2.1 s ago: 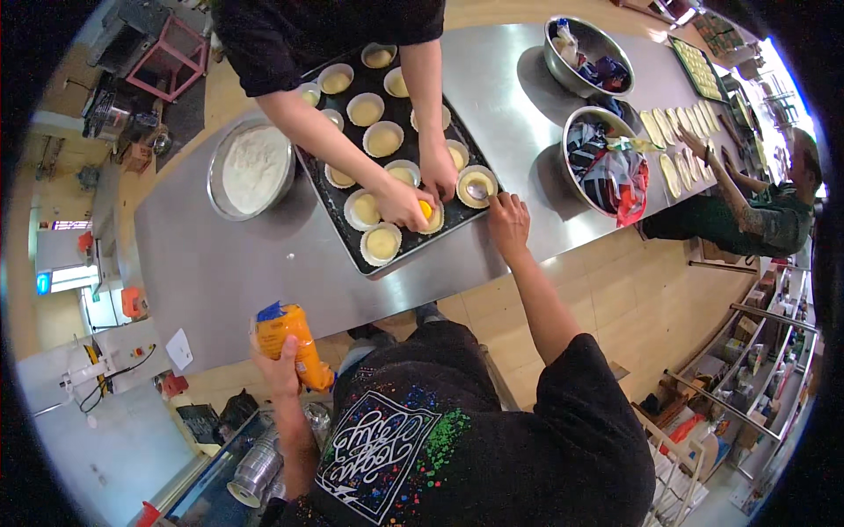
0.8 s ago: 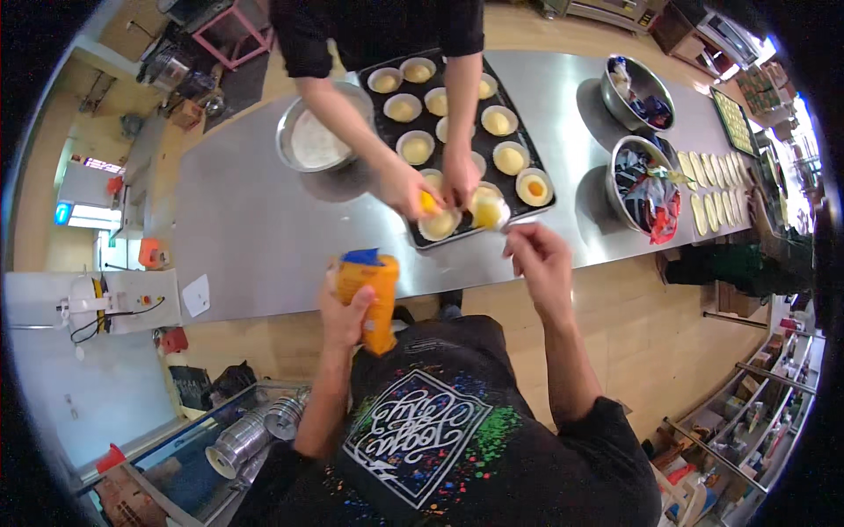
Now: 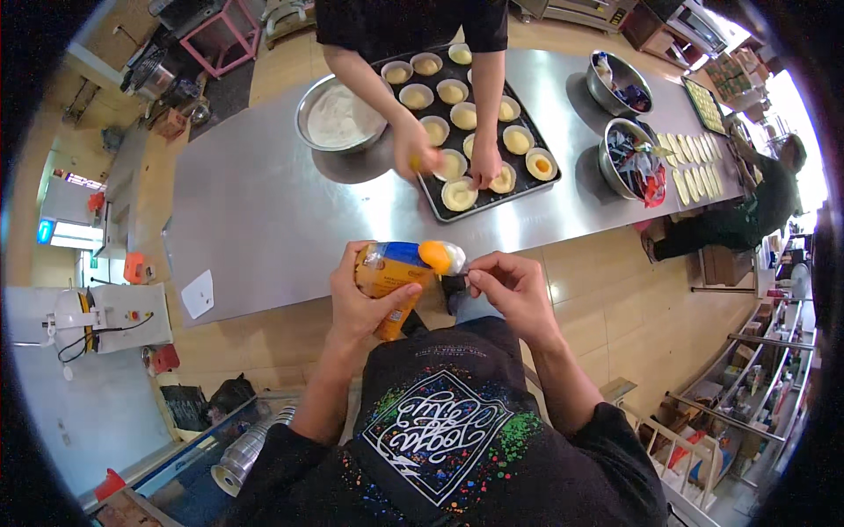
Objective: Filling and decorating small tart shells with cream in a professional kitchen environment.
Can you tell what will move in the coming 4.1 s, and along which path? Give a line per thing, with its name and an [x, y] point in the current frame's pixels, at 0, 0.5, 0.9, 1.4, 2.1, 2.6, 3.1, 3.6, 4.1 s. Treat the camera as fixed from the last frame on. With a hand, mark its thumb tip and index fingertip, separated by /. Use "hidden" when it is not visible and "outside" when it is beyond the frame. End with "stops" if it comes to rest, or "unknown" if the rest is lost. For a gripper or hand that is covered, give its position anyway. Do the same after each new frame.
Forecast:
orange filling pouch with blue trim: [392, 279] [398, 293] [404, 298] [412, 298] [422, 290] [426, 281] [422, 265] [427, 264] [391, 306]
metal spoon: [456, 266] [542, 185] [514, 180] [504, 187] [508, 186] [517, 168] [468, 228] [475, 230] [470, 190]
left hand: [414, 287]/[382, 250] [404, 284]/[380, 269] [398, 286]/[375, 278] [404, 286]/[382, 279] [418, 277]/[393, 265] [423, 274]/[401, 261] [429, 254]/[399, 236] [438, 265]/[403, 241] [397, 299]/[363, 292]
right hand: [476, 277]/[470, 274] [554, 202]/[548, 196] [533, 189]/[530, 183] [517, 197]/[515, 191] [520, 200]/[518, 191] [529, 181]/[523, 177] [493, 236]/[483, 233] [497, 237]/[489, 237] [489, 193]/[485, 188]

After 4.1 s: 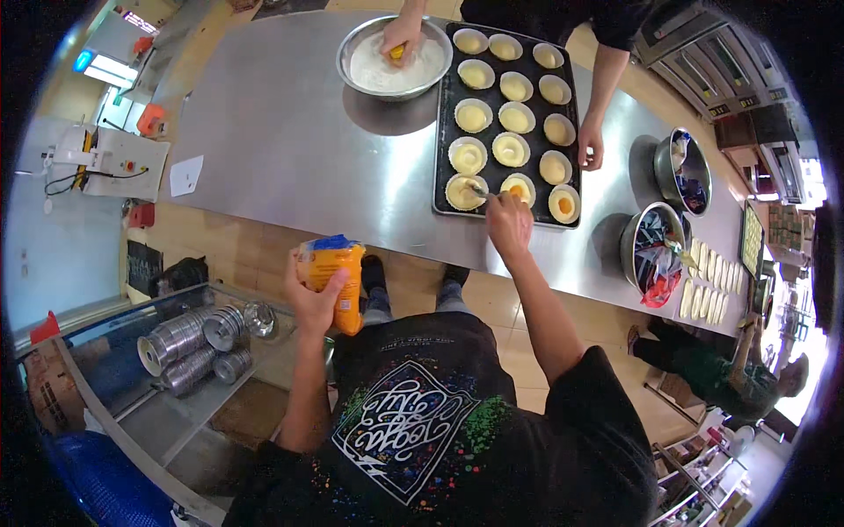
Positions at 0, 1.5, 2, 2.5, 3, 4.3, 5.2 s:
orange filling pouch with blue trim: [338, 277] [379, 251] [375, 246] [338, 268] [337, 263] [399, 231] [355, 271]
metal spoon: [480, 192] [437, 228] [441, 231] [480, 159] [471, 159] [477, 217] [517, 165]
left hand: [346, 273]/[317, 250] [382, 240]/[362, 220] [387, 249]/[358, 218] [341, 262]/[312, 239] [337, 253]/[310, 235] [414, 231]/[386, 207] [353, 256]/[323, 240]
right hand: [498, 205]/[496, 199] [455, 247]/[444, 239] [461, 245]/[450, 242] [493, 168]/[493, 163] [484, 169]/[483, 163] [495, 232]/[484, 225] [530, 172]/[530, 170]

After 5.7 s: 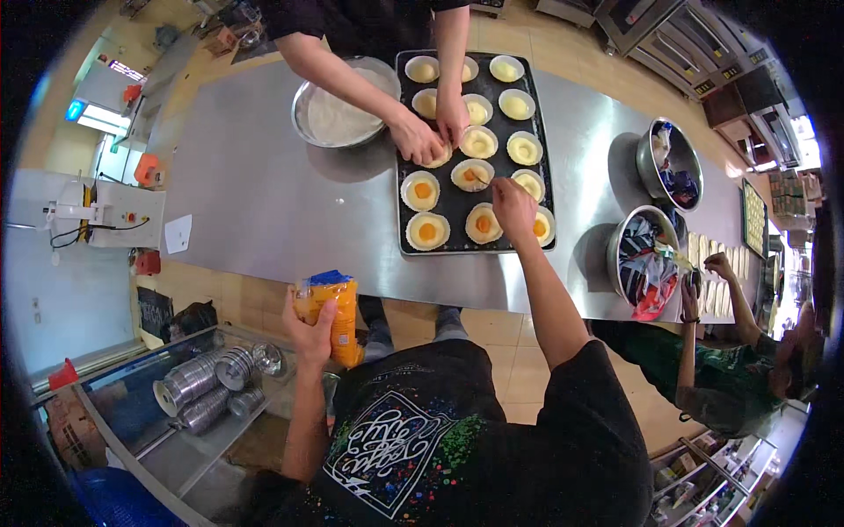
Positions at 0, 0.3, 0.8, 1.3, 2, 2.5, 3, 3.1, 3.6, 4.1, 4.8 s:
orange filling pouch with blue trim: [332, 314] [334, 315] [330, 309] [347, 307] [371, 312] [390, 294] [376, 246] [379, 230] [361, 209] [391, 210] [407, 216]
metal spoon: [481, 179] [495, 170] [394, 286] [410, 295] [533, 193] [532, 193] [540, 176] [484, 185] [426, 212] [545, 163] [526, 159]
left hand: [330, 301]/[312, 286] [331, 301]/[316, 286] [320, 289]/[320, 275] [353, 308]/[344, 280] [365, 297]/[345, 284] [383, 280]/[359, 257] [369, 220]/[368, 213] [372, 205]/[371, 200] [363, 186]/[363, 181] [394, 193]/[387, 183] [395, 194]/[391, 194]
right hand: [496, 190]/[496, 186] [504, 186]/[502, 180] [416, 303]/[407, 294] [428, 313]/[419, 307] [545, 203]/[544, 198] [546, 203]/[544, 199] [548, 199]/[545, 190] [504, 209]/[498, 201] [440, 231]/[431, 224] [556, 185]/[550, 180] [538, 171]/[537, 167]

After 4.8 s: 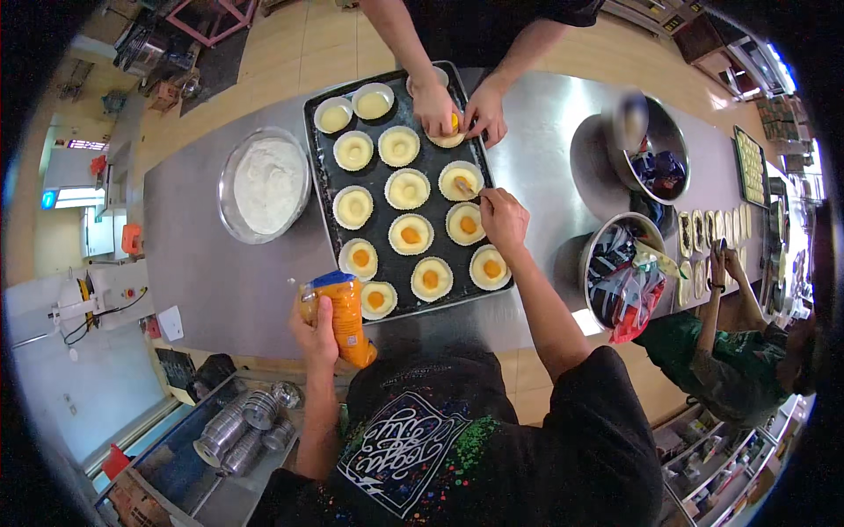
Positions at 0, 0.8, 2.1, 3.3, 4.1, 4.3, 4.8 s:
orange filling pouch with blue trim: [340, 316] [306, 324] [293, 315] [274, 331] [275, 341] [273, 343] [272, 334]
metal spoon: [471, 190] [356, 299] [419, 196] [316, 302] [315, 268] [352, 213] [366, 212]
left hand: [321, 300]/[320, 295] [286, 301]/[295, 294] [275, 299]/[277, 297] [264, 315]/[264, 301] [274, 330]/[266, 318] [265, 329]/[258, 320] [261, 319]/[256, 314]
right hand: [487, 201]/[486, 196] [383, 317]/[373, 309] [435, 201]/[433, 195] [340, 313]/[333, 309] [338, 281]/[331, 279] [377, 229]/[373, 219] [379, 216]/[379, 209]

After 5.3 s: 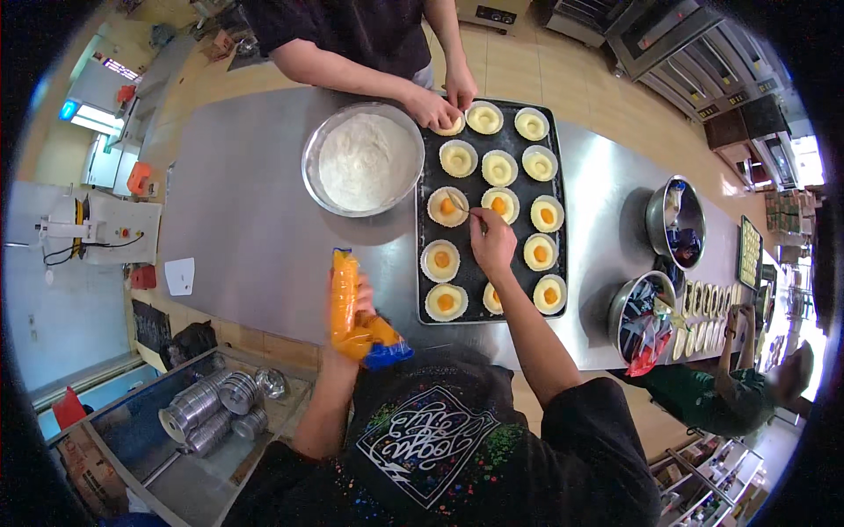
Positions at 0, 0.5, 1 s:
orange filling pouch with blue trim: [355, 319] [360, 333] [365, 333]
metal spoon: [462, 207] [485, 246] [434, 310]
left hand: [333, 283]/[357, 273] [342, 297]/[382, 300] [336, 282]/[370, 294]
right hand: [477, 220]/[477, 212] [499, 275]/[493, 265] [455, 337]/[445, 327]

